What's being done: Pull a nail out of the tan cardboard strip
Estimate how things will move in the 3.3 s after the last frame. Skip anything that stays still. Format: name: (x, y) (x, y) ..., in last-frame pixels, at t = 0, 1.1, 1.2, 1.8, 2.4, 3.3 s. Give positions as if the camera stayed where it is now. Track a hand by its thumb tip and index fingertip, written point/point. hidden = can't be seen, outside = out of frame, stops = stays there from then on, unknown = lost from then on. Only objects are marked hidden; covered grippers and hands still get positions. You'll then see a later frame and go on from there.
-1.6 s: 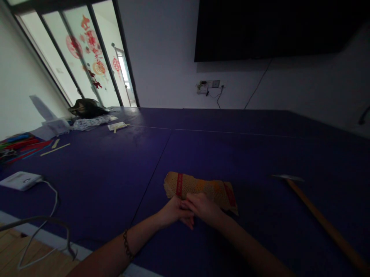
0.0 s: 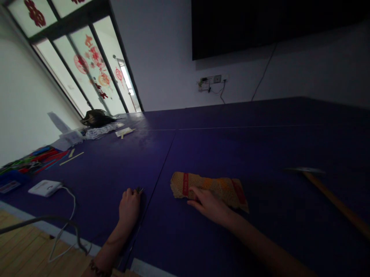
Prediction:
tan cardboard strip with red stripes: (209, 189) (209, 189) (209, 189) (209, 189) (205, 188) (195, 173)
left hand: (137, 195)/(137, 196) (141, 194)/(138, 197) (143, 194)/(138, 197) (142, 193)/(142, 188) (212, 226)/(213, 207) (193, 189)/(191, 180)
right hand: (188, 202)/(187, 196) (189, 207)/(187, 202) (189, 207)/(187, 202) (190, 206)/(188, 202) (209, 194)/(208, 183) (192, 175)/(193, 172)

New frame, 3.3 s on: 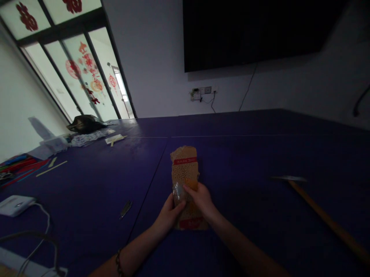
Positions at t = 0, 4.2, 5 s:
tan cardboard strip with red stripes: (187, 183) (139, 171) (139, 171)
wooden-handled hammer: hidden (263, 173) (183, 196)
left hand: (184, 201)/(183, 191) (189, 171)/(190, 168) (173, 212)/(175, 211)
right hand: (184, 185)/(184, 182) (259, 157)/(260, 161) (178, 197)/(183, 197)

